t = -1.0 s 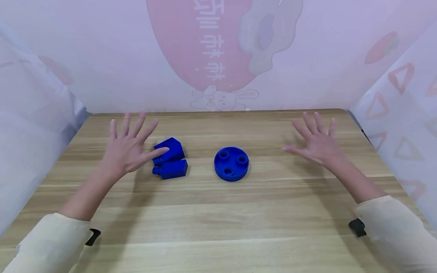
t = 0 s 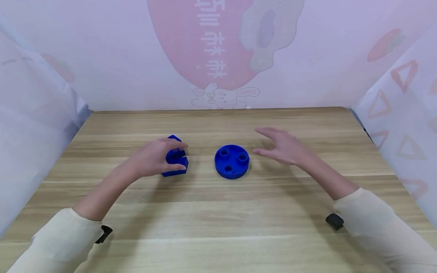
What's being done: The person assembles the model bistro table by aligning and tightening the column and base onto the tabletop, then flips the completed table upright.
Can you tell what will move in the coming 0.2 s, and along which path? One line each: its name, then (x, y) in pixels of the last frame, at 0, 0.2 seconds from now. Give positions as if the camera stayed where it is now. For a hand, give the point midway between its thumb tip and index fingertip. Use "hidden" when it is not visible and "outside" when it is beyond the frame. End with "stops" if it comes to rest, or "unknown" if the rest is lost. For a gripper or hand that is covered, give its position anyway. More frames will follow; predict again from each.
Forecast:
right hand: (247, 140) (239, 149)

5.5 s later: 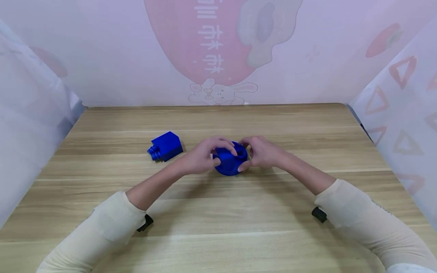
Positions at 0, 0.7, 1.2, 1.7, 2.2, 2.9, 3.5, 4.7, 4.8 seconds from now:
left hand: (219, 159) (218, 155) (219, 150) (223, 149) (227, 158) (222, 161) stops

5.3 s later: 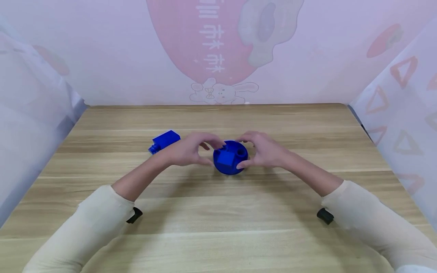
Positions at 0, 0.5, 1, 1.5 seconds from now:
blue threaded table leg: (227, 160) (227, 159) (241, 154) (244, 152)
left hand: (211, 155) (183, 151) (180, 148) (168, 142)
right hand: (228, 154) (219, 161) (233, 155) (232, 152)

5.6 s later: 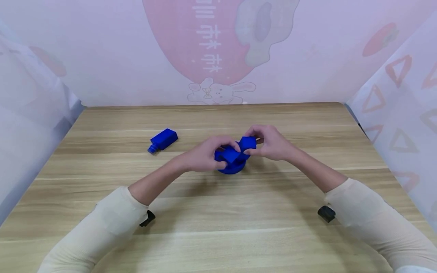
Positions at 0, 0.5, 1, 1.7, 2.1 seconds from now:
blue threaded table leg: (229, 157) (227, 155) (223, 157) (222, 155) (220, 153)
left hand: (226, 157) (225, 157) (221, 156) (218, 154) (215, 151)

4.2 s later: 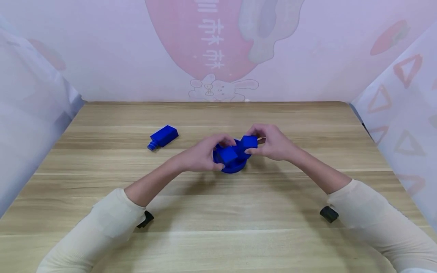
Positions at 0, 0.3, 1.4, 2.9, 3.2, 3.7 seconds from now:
left hand: (222, 156) (221, 157) (216, 157) (216, 158) (216, 159) (201, 153)
right hand: (238, 146) (238, 146) (238, 146) (238, 146) (237, 146) (224, 149)

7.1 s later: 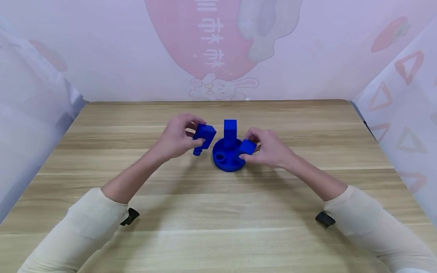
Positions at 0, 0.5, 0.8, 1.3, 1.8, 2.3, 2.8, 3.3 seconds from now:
blue threaded table leg: (203, 138) (210, 138) (216, 140) (221, 148) (219, 153) (217, 151) (216, 148) (215, 145)
left hand: (197, 133) (203, 132) (209, 137) (213, 148) (216, 153) (215, 149) (212, 145) (210, 143)

